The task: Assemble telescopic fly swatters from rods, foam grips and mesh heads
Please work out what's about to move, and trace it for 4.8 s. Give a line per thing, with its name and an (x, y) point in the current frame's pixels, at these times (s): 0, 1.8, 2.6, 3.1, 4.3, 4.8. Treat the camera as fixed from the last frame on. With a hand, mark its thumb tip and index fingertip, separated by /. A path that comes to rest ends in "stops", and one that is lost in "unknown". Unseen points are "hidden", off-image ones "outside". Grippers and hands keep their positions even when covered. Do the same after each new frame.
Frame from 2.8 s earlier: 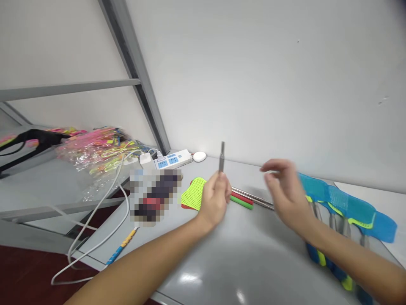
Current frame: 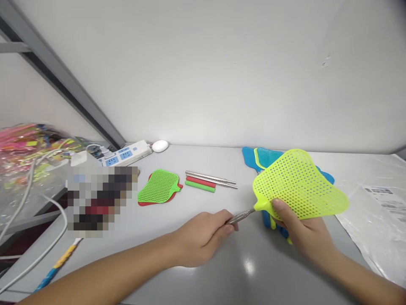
telescopic metal rod with lime-yellow grip: (231, 221) outside outside hidden hidden hidden
left hand: (233, 228)/(238, 233) outside outside outside unknown
right hand: (271, 204)/(274, 216) outside unknown

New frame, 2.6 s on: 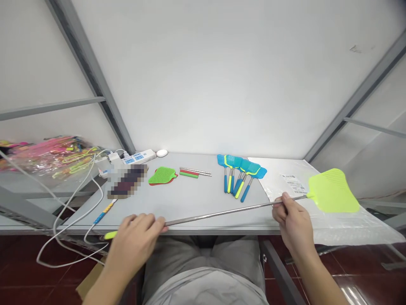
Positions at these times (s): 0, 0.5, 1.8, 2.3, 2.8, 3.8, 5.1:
telescopic metal rod with lime-yellow grip: (206, 216) (229, 216) (230, 229) (218, 237) (240, 210) (237, 207) (223, 202)
lime-yellow mesh swatter head: (332, 191) (371, 191) (360, 207) (380, 224) (387, 213) hidden (292, 193)
left hand: (163, 224)/(161, 225) (151, 228)/(151, 225) (116, 237)/(120, 245) (126, 240)/(126, 252) (183, 202)/(177, 218) (129, 209)/(146, 199) (130, 203)/(140, 203)
right hand: (288, 190)/(285, 209) (306, 192)/(303, 204) (276, 213)/(287, 238) (299, 215)/(303, 237) (260, 199)/(260, 219) (257, 195)/(257, 213) (251, 193)/(251, 209)

